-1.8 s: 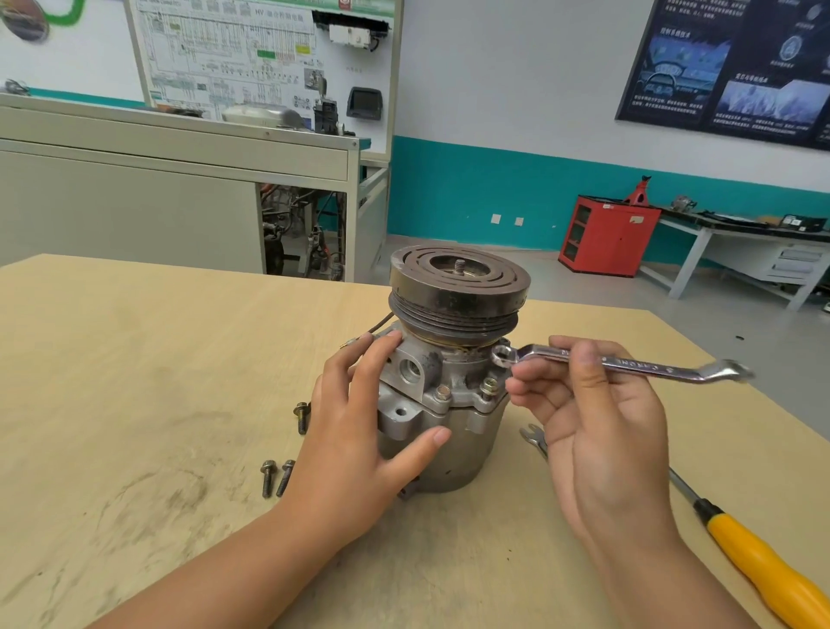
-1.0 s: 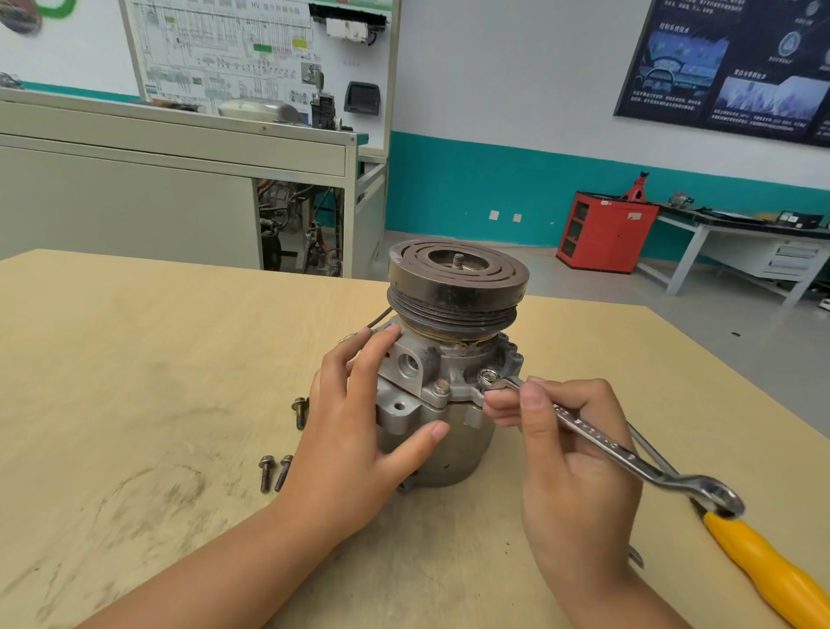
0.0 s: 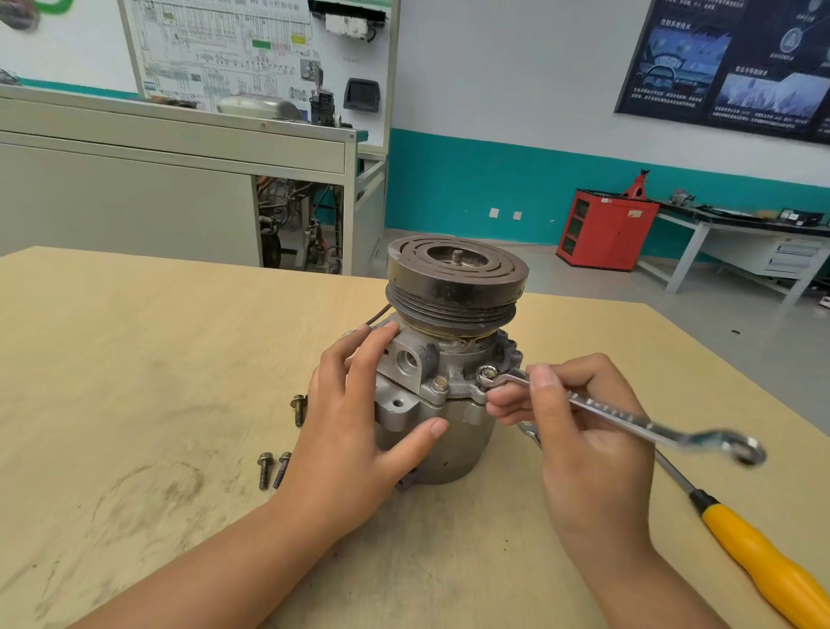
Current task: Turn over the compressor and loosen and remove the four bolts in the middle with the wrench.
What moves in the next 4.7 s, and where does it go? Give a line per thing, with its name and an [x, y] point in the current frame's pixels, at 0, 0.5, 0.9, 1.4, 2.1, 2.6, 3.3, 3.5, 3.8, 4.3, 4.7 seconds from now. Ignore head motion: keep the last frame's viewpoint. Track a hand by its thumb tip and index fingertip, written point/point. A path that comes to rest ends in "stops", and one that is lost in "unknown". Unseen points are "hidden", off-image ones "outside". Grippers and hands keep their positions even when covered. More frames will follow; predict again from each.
silver offset ring wrench: [610, 412] [596, 373] [605, 361] [618, 422] [554, 372] [549, 408] [614, 401] [636, 392] [620, 409] [596, 375] [533, 335]
right hand: [531, 359]/[527, 384] [555, 343]/[524, 363] [575, 339]/[547, 349] [547, 365]/[540, 373] [538, 344]/[519, 363] [485, 375]/[507, 366] [553, 331]/[527, 316] [576, 352]/[515, 359] [548, 377]/[545, 388] [543, 368]/[540, 368] [526, 310]/[520, 333]

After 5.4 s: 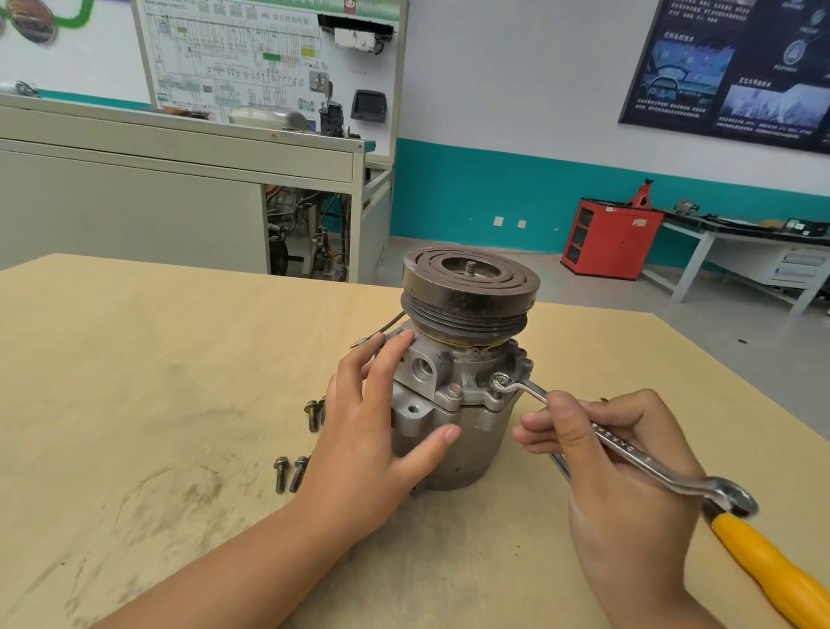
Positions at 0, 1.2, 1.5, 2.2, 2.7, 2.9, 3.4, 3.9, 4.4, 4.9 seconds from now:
silver offset ring wrench: [612, 441] [632, 380] [605, 441] [555, 347] [612, 370] [607, 399] [608, 386] [526, 343] [609, 378] [611, 417]
right hand: [555, 396]/[566, 414] [602, 348]/[596, 368] [576, 388]/[580, 420] [529, 331]/[541, 341] [583, 338]/[607, 366] [576, 362]/[599, 400] [567, 367]/[593, 388] [521, 315]/[520, 314] [589, 351]/[614, 380] [591, 388]/[622, 422]

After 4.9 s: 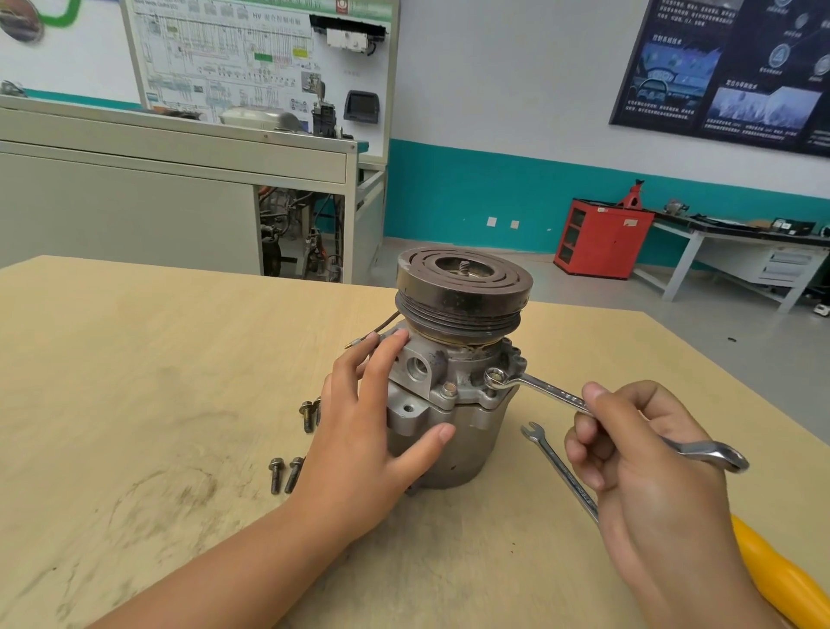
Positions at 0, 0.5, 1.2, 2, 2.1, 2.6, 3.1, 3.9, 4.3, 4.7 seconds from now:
silver offset ring wrench: [603, 414] [598, 380] [587, 292] [564, 371] [568, 375] [534, 405] [541, 406] [571, 392] [603, 368] [568, 403]
hex flange bolt: [494, 380] [494, 380] [494, 380] [499, 375] [498, 372] [468, 419] [320, 406] [316, 496] [319, 497] hidden
left hand: [455, 436]/[419, 330] [453, 434]/[423, 331] [456, 435]/[420, 329] [457, 435]/[423, 330] [457, 428]/[427, 324] [476, 427]/[462, 374] [341, 431]/[320, 380] [336, 532]/[333, 469] [340, 542]/[336, 475] [462, 444]/[398, 312]
right hand: [584, 385]/[614, 418] [575, 373]/[585, 375] [596, 266]/[583, 285] [498, 358]/[493, 353] [510, 360]/[490, 356] [477, 408]/[453, 402] [505, 372]/[459, 400] [535, 350]/[584, 405] [617, 313]/[557, 366] [497, 392]/[498, 392]

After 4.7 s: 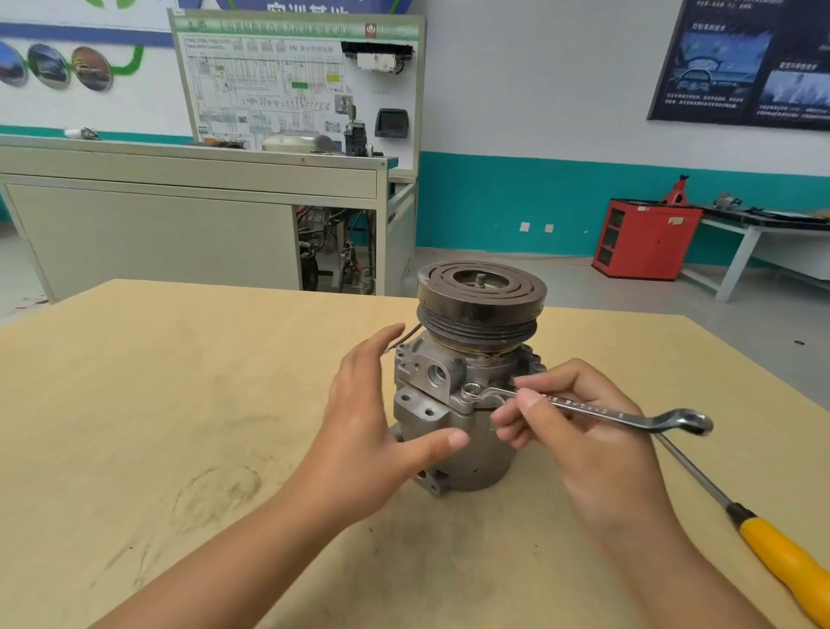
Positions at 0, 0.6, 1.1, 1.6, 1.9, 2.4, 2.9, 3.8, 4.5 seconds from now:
silver offset ring wrench: [581, 407] [563, 435] [565, 397] [558, 445] [572, 417] [600, 394] [529, 470] [547, 443] [566, 426]
left hand: [477, 445]/[417, 323] [485, 429]/[424, 346] [481, 431]/[422, 350] [480, 436]/[420, 355] [481, 435]/[426, 359] [487, 436]/[427, 357] [481, 431]/[424, 355] [485, 429]/[424, 355] [483, 431]/[430, 361]
right hand: [513, 397]/[513, 397] [503, 413]/[484, 409] [531, 390]/[513, 391] [492, 413]/[477, 420] [516, 406]/[492, 406] [554, 371]/[562, 386] [484, 416]/[506, 447] [509, 401]/[501, 419] [507, 406]/[525, 419]

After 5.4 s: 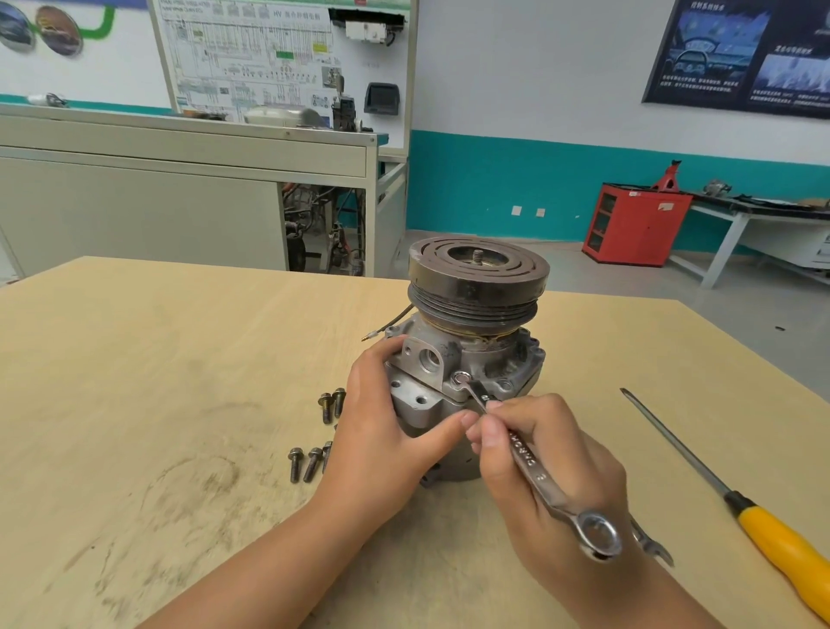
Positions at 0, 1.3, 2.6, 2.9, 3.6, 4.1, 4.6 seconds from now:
silver offset ring wrench: [524, 453] [523, 459] [606, 368] [557, 449] [574, 420] [583, 403] [614, 403]
left hand: [478, 423]/[419, 341] [473, 424]/[415, 340] [479, 424]/[414, 338] [478, 423]/[413, 339] [468, 423]/[417, 338] [491, 422]/[421, 359] [513, 410]/[441, 356]
right hand: [492, 412]/[487, 413] [782, 413]/[731, 417] [600, 345]/[558, 355] [518, 404]/[503, 390] unknown

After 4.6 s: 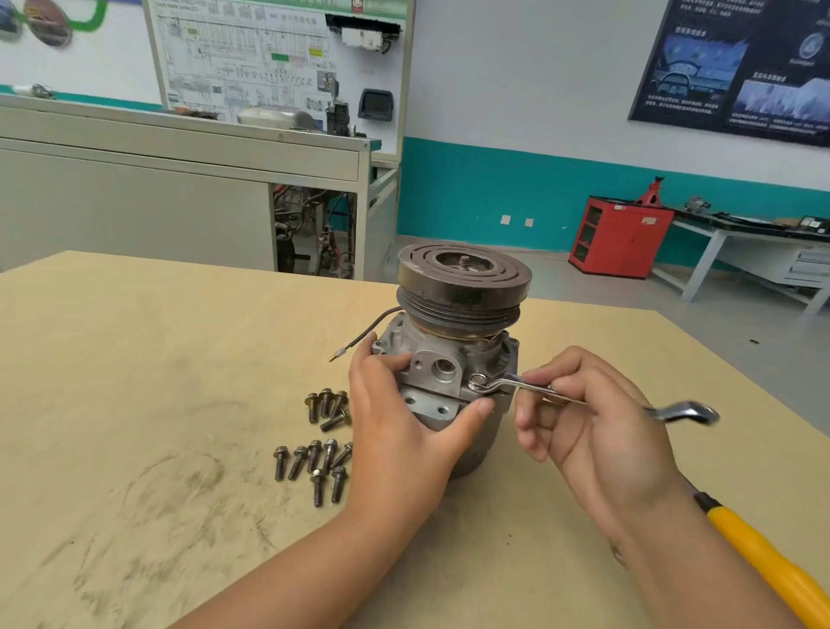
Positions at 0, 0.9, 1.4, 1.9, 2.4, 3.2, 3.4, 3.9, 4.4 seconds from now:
silver offset ring wrench: [590, 403] [603, 419] [596, 428] [566, 353] [595, 413] [560, 364] [533, 345] [597, 367] [596, 413]
left hand: [496, 410]/[428, 356] [493, 420]/[433, 366] [493, 425]/[437, 362] [494, 428]/[439, 357] [493, 427]/[436, 364] [487, 422]/[436, 367] [490, 424]/[434, 371] [489, 427]/[438, 371] [488, 425]/[429, 361]
right hand: [538, 390]/[532, 394] [550, 398]/[518, 398] [548, 403]/[516, 408] [545, 347]/[536, 343] [558, 382]/[555, 407] [546, 361]/[568, 348] [523, 334]/[528, 312] [587, 351]/[617, 348] [601, 394]/[610, 407]

